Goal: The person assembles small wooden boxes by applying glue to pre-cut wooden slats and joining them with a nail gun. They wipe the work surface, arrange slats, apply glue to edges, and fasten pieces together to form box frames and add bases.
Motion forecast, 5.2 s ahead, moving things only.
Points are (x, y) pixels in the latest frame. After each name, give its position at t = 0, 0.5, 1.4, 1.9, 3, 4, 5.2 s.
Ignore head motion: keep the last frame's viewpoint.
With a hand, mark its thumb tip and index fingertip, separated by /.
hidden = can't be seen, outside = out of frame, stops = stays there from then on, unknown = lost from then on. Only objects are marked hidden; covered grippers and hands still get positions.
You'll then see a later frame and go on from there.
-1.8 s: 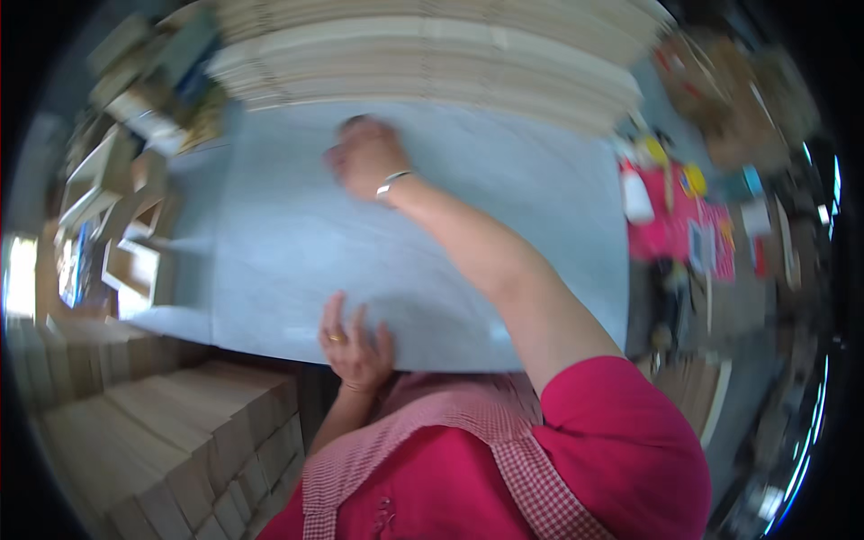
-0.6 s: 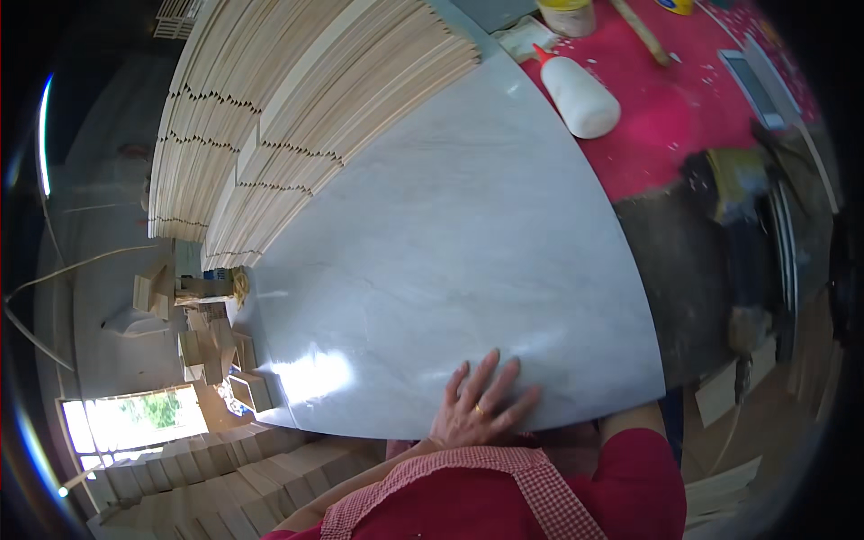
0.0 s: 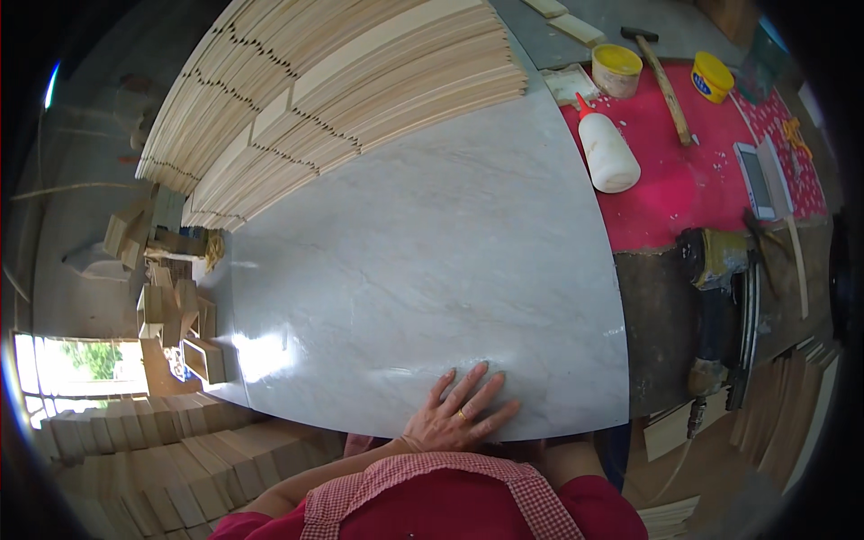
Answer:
pink cloth rag: hidden hidden (345, 374) (304, 361) (380, 347) (327, 356) (341, 367)
left hand: (493, 435)/(518, 405) (506, 446)/(522, 394) (249, 369)/(266, 340) (244, 383)/(244, 376) (265, 398)/(266, 405) (249, 416)/(257, 435) (267, 414)/(275, 427)
right hand: (557, 406)/(568, 397) (584, 382)/(596, 376) (343, 408)/(329, 395) (299, 393)/(284, 382) (396, 374)/(374, 348) (344, 372)/(320, 363) (355, 396)/(330, 384)

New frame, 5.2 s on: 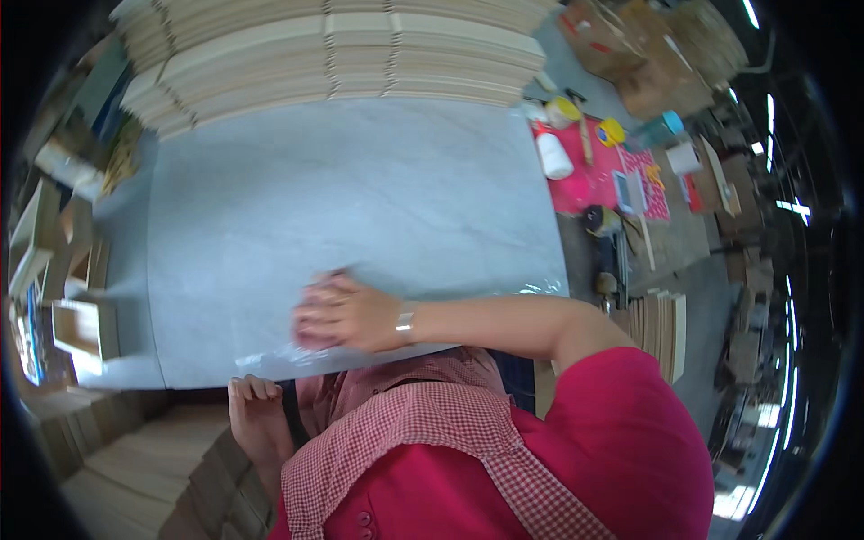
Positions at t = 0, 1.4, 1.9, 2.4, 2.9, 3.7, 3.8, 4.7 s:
pink cloth rag: (316, 308) hidden hidden (583, 183) stops
bunch of grooved wooden slats: hidden (349, 34) (356, 75) (375, 189) (373, 205) (316, 173) (316, 178) (362, 242)
left hand: (230, 383)/(246, 399) (295, 202)/(312, 215) (266, 67)/(267, 78) (287, 188)/(285, 193) (321, 265)/(305, 237) (234, 214)/(232, 181) (225, 220)/(220, 182) (257, 322)/(239, 278)
right hand: (337, 339)/(309, 328) (553, 47)/(556, 68) (569, 103)/(562, 115) (584, 256)/(605, 242) (535, 231)/(547, 185) (487, 177)/(478, 145) (491, 181)/(480, 147) (513, 278)/(511, 240)

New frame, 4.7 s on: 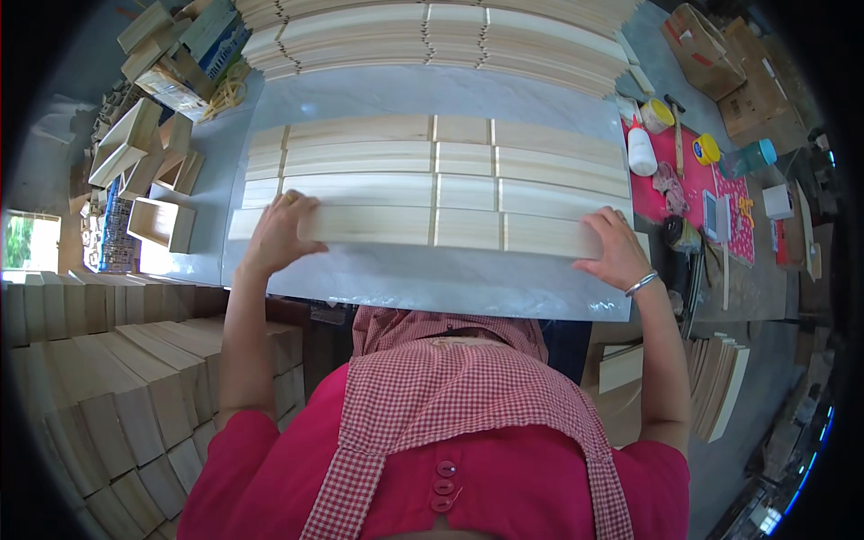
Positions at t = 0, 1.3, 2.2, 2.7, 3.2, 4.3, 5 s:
bunch of grooved wooden slats: (432, 189) (464, 196) (458, 196) (458, 196) (466, 194) (457, 190) (441, 193)
left hand: (321, 245)/(315, 203) (275, 249)/(244, 230) (552, 229)/(562, 241) (583, 293)/(591, 300) (290, 175)/(268, 162) (257, 179)/(229, 178) (279, 166)/(255, 164)
right hand: (580, 264)/(585, 224) (624, 262)/(638, 250) (593, 156)/(614, 139) (560, 153)/(575, 135) (635, 228)/(643, 222) (631, 207)/(642, 198) (622, 187)/(637, 188)

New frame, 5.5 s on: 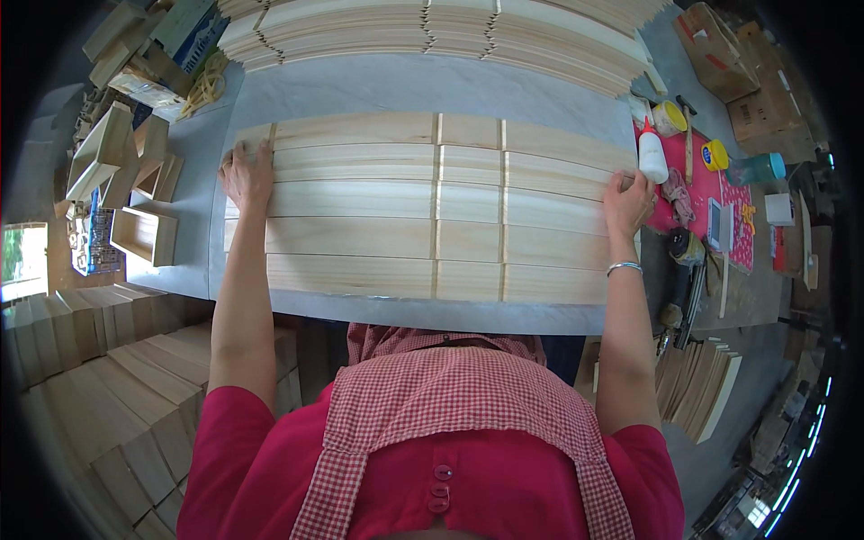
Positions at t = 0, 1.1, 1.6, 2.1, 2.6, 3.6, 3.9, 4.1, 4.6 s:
white glue bottle with red nozzle: (652, 155) (652, 155) (652, 155) (652, 155) (652, 155) (649, 149) (670, 150) (610, 170) (559, 188)
bunch of grooved wooden slats: (432, 204) (436, 204) (435, 203) (434, 204) (436, 202) (431, 166) stops
left hand: (264, 145)/(238, 144) (264, 241)/(232, 233) (257, 245)/(225, 240) (283, 253)/(240, 235) (472, 302)/(474, 241) (463, 261)/(464, 203) (475, 252)/(469, 188) (569, 204)/(557, 176) (569, 220)/(535, 185)
right hand: (617, 172)/(636, 172) (629, 258)/(641, 249) (628, 266)/(647, 263) (625, 265)/(647, 258) (464, 165)/(483, 123) (635, 154)/(666, 158) (657, 151)/(673, 163) (604, 196)/(620, 177) (655, 180)/(663, 177)

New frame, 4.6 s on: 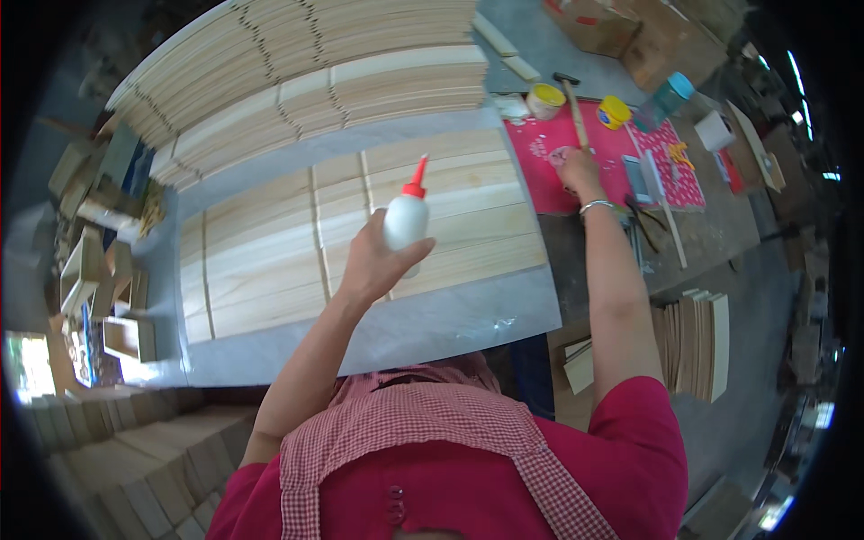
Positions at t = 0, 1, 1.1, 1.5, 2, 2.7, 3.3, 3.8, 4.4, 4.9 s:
pink cloth rag: (564, 161) (550, 149) (535, 154) (550, 162) stops
white glue bottle with red nozzle: (406, 219) (415, 234) (404, 231) (410, 216) (417, 166) (397, 157) (420, 241) (446, 305) (349, 170) (354, 213)
left hand: (429, 242)/(399, 223) (435, 258)/(415, 226) (427, 242)/(417, 222) (391, 257)/(398, 227) (345, 318)/(313, 264) (343, 318)/(313, 266) (340, 314)/(311, 264) (340, 314)/(310, 263) (328, 321)/(304, 268) (323, 321)/(305, 268)
right hand: (550, 162)/(559, 156) (541, 146)/(564, 134) (505, 166)/(524, 144) (426, 229)/(441, 205) (421, 152)/(450, 142) (398, 147)/(430, 136) (421, 234)/(451, 215) (449, 301)/(475, 279) (346, 162)/(381, 153) (356, 206)/(385, 189)

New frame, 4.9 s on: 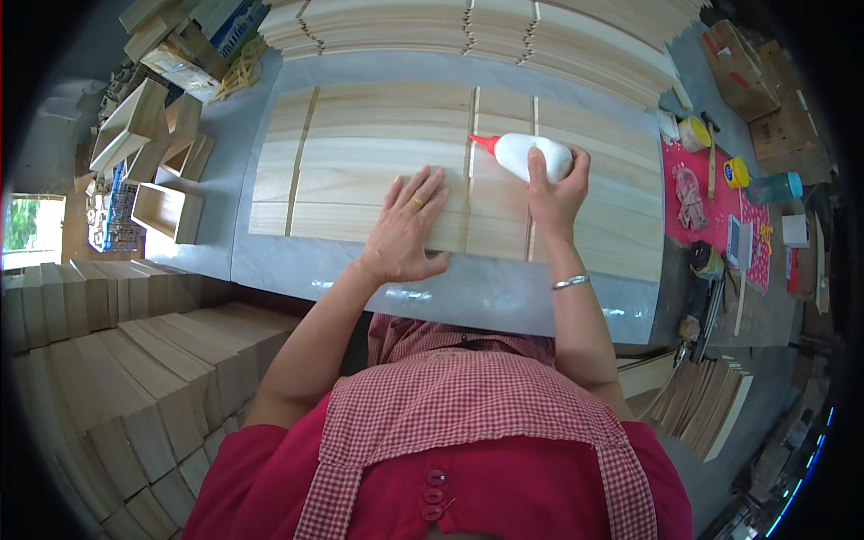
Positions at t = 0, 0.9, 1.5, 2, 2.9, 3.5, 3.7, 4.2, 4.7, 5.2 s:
white glue bottle with red nozzle: (529, 157) (530, 219) (367, 82) (359, 129) (326, 216) (262, 159) (241, 174) (237, 162) (246, 121) (258, 93)
left hand: (440, 251)/(444, 187) (447, 255)/(440, 197) (400, 270)/(373, 234) (398, 269)/(370, 231) (392, 268)/(375, 241) (396, 267)/(373, 232) stops
right hand: (532, 150)/(560, 147) (547, 212)/(562, 198) (357, 75)/(395, 67) (352, 124)/(383, 109) (318, 214)/(341, 179) (248, 152)/(257, 121) (225, 176)/(229, 147) (222, 168)/(220, 144) (230, 126)/(231, 104) (243, 96)/(245, 76)

